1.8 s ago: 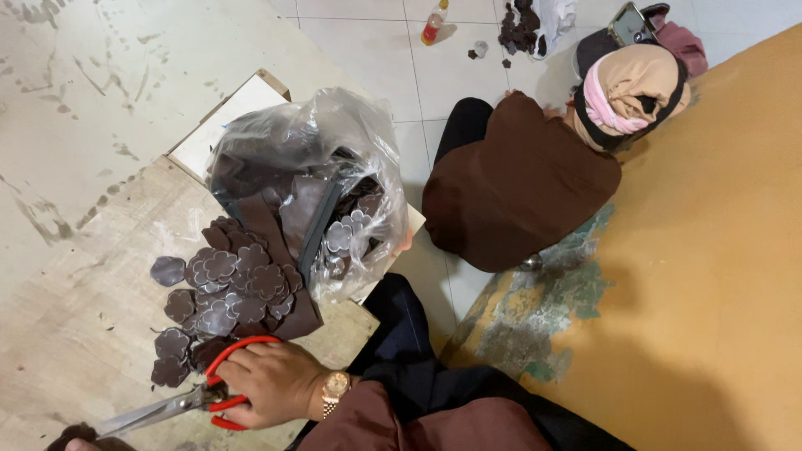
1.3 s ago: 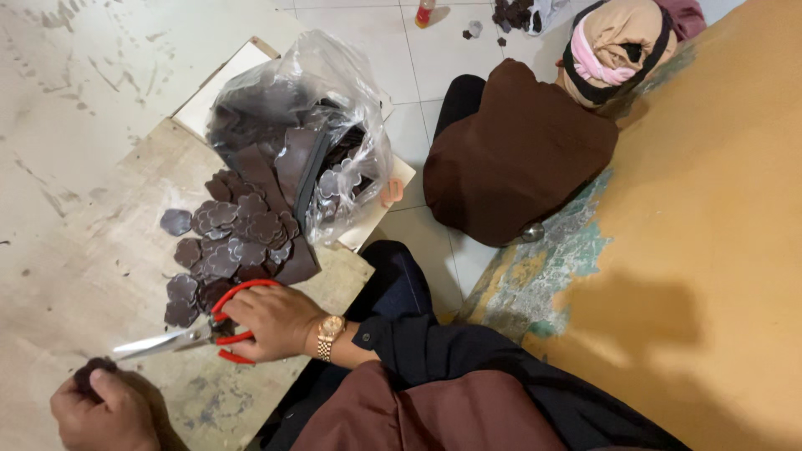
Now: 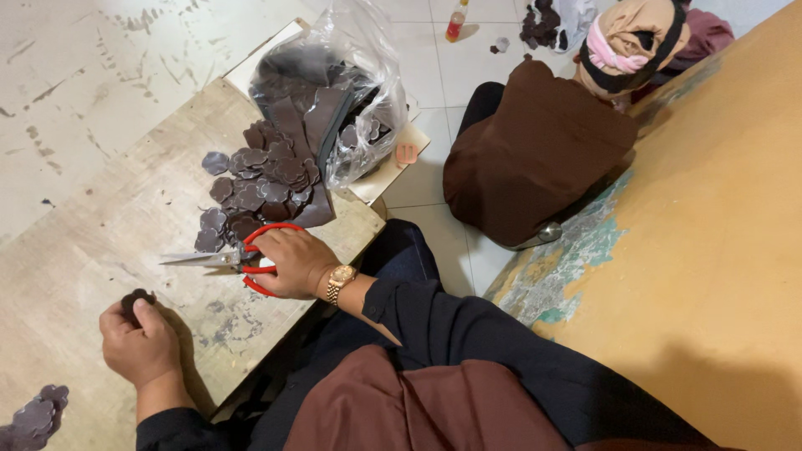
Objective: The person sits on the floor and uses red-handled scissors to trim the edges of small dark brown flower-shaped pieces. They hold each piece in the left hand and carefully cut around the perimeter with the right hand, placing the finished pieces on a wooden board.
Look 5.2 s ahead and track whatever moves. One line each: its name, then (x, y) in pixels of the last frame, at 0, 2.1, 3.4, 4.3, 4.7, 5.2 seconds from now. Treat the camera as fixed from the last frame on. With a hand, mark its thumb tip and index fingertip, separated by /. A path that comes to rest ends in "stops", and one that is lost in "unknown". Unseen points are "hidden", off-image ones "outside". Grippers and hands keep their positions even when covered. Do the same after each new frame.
red-handled scissors: (233, 259) (228, 228) (208, 245) (221, 235) (244, 233) (188, 280)
dark brown flower-shaped piece: (137, 303) (154, 262) (139, 291) (140, 292) (123, 269) (113, 264)
left hand: (134, 279)/(124, 283) (138, 234)/(138, 243) (130, 279)/(125, 279) (126, 278)/(120, 277) (122, 275)/(126, 262) (115, 287)/(112, 276)
right hand: (231, 276)/(235, 239) (237, 241)/(237, 215) (208, 256)/(204, 223) (206, 252)/(214, 216) (218, 250)/(224, 224) (193, 305)/(185, 292)

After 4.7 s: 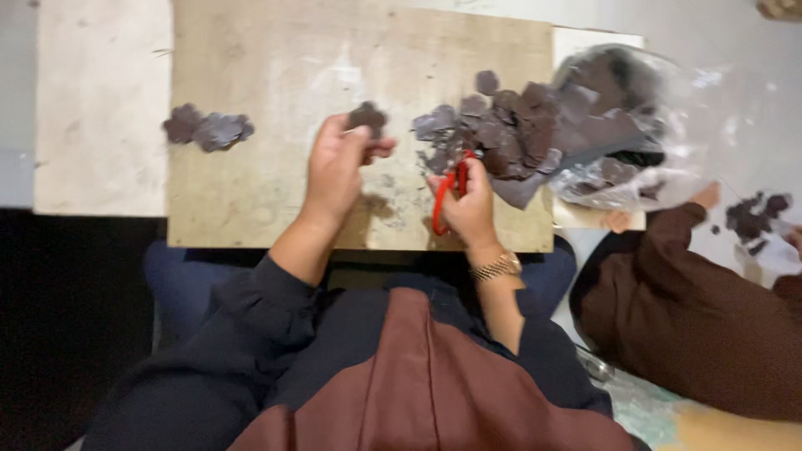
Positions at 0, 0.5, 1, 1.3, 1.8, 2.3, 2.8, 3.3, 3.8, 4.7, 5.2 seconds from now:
red-handled scissors: (452, 178) (426, 190) (395, 206) (390, 216) (395, 227) (393, 233) (388, 228) (389, 224) (390, 227) stops
dark brown flower-shaped piece: (366, 120) (399, 126) (377, 140) (372, 155) (377, 165) (371, 173) (335, 142) (357, 161) (360, 166) stops
left hand: (363, 124)/(371, 116) (383, 143)/(385, 132) (363, 157)/(360, 155) (360, 167)/(353, 168) (368, 183)/(355, 173) (361, 193)/(349, 182) (322, 158)/(309, 151) (357, 177)/(340, 159) (362, 182)/(348, 164) (364, 184)/(350, 166) (365, 186)/(351, 169)
right hand: (423, 170)/(446, 155) (427, 220)/(399, 188) (400, 248)/(372, 205) (402, 258)/(368, 217) (424, 263)/(364, 240) (421, 272)/(368, 242) (403, 264)/(366, 218) (397, 264)/(362, 223) (403, 269)/(365, 225) (408, 267)/(371, 238) (408, 269)/(374, 242)

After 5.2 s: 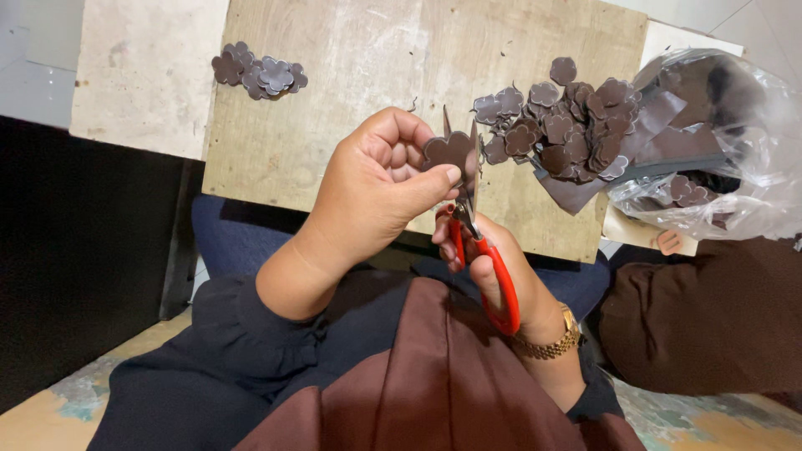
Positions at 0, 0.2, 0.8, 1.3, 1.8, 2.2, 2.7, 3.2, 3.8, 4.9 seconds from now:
red-handled scissors: (466, 222) (466, 221) (469, 219) (475, 219) (481, 220) (483, 222) (481, 216) (477, 213) (481, 215) (472, 211)
dark brown flower-shaped piece: (449, 154) (447, 156) (452, 160) (457, 166) (464, 174) (465, 182) (470, 176) (463, 169) (468, 172) (463, 162)
left hand: (451, 169)/(437, 149) (450, 173)/(437, 152) (450, 170)/(440, 161) (457, 175)/(446, 167) (465, 185)/(462, 175) (465, 182)/(462, 184) (469, 176)/(460, 184) (457, 170)/(462, 172) (461, 169)/(465, 174) (457, 164)/(459, 168)
right hand: (489, 268)/(435, 229) (489, 265)/(433, 227) (497, 267)/(436, 206) (498, 268)/(434, 209) (501, 267)/(436, 218) (505, 268)/(434, 219) (493, 252)/(441, 213) (497, 242)/(447, 234) (503, 256)/(445, 244) (481, 243)/(437, 227)

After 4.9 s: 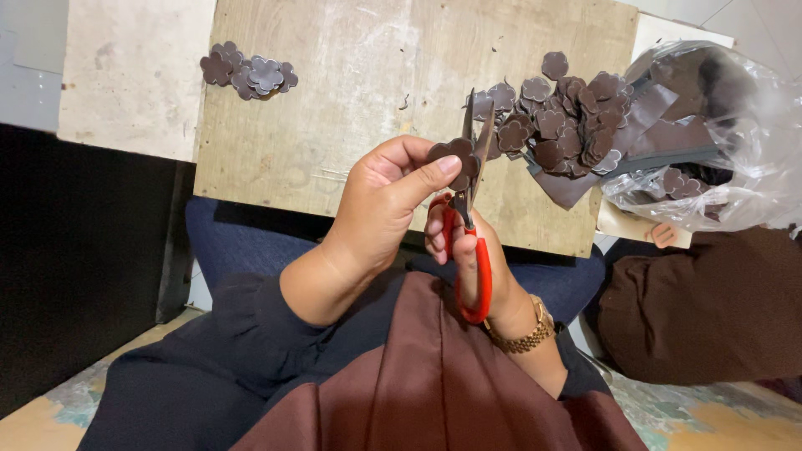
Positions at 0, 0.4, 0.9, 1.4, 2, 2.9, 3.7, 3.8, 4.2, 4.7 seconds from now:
red-handled scissors: (464, 209) (461, 204) (485, 190) (456, 214) (450, 219) (451, 221) (448, 224) stops
dark brown flower-shaped piece: (454, 162) (455, 156) (419, 149) (409, 137) (416, 149) (416, 155) (417, 161) (418, 161) stops
left hand: (447, 163)/(450, 167) (449, 157)/(451, 153) (425, 160)/(427, 149) (416, 152)/(418, 138) (421, 166)/(406, 131) (421, 173)/(405, 136) (420, 179)/(397, 117) (419, 180)/(396, 116) (419, 179)/(396, 116) (417, 185)/(400, 122)
right hand: (473, 242)/(430, 226) (453, 224)/(434, 227) (453, 215)/(453, 201) (436, 257)/(426, 208) (465, 257)/(423, 212) (457, 253)/(431, 245) (461, 258)/(424, 241) (459, 257)/(427, 245) (454, 256)/(426, 242) (454, 260)/(420, 241)

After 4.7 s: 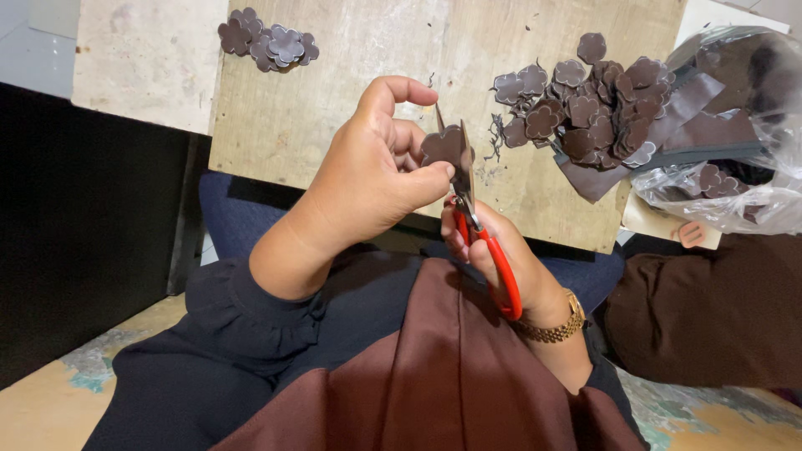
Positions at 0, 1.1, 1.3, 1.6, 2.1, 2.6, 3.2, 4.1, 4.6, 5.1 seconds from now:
red-handled scissors: (470, 215) (468, 211) (476, 222) (478, 225) (472, 222) (480, 222) (483, 219) (483, 226) (480, 228) (475, 228)
dark brown flower-shaped piece: (444, 149) (430, 146) (446, 153) (463, 151) (453, 163) (462, 163) (468, 168) (464, 182) (462, 179) (453, 180)
left hand: (445, 168)/(430, 100) (427, 158)/(413, 127) (441, 164)/(427, 130) (456, 166)/(445, 133) (449, 176)/(443, 145) (456, 178)/(449, 144) (460, 178)/(450, 149) (462, 182)/(461, 173) (453, 177)/(456, 174) (452, 185)/(447, 177)
right hand: (480, 250)/(441, 228) (464, 248)/(446, 230) (472, 263)/(450, 225) (485, 262)/(447, 208) (479, 265)/(440, 210) (489, 261)/(443, 220) (497, 259)/(448, 197) (494, 265)/(443, 209) (500, 272)/(445, 211) (493, 272)/(439, 221)

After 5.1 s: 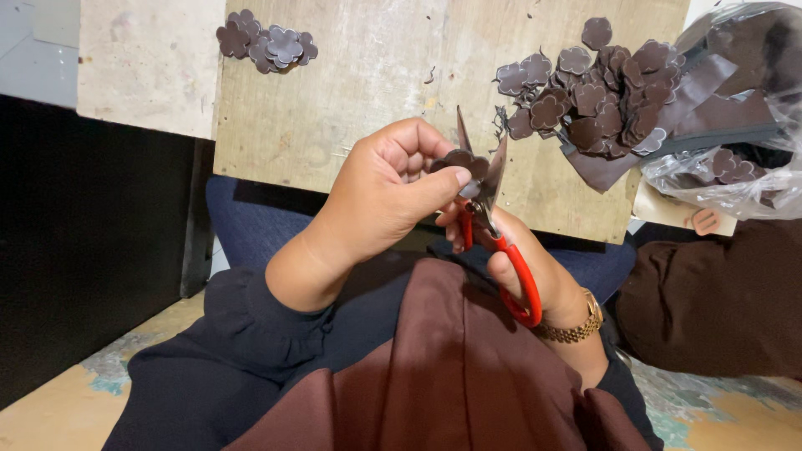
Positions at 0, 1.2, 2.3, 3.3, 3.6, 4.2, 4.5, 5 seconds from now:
left hand: (460, 175)/(454, 167) (464, 169)/(458, 158) (458, 171)/(448, 143) (470, 172)/(469, 165) (467, 167)/(469, 166) (464, 167)/(465, 161) (463, 167)/(465, 156) (462, 166)/(457, 157)
right hand: (504, 262)/(446, 212) (501, 254)/(444, 200) (499, 254)/(447, 203) (508, 257)/(448, 213) (508, 256)/(445, 209) (495, 241)/(448, 221) (493, 244)/(445, 212) (491, 237)/(445, 215)

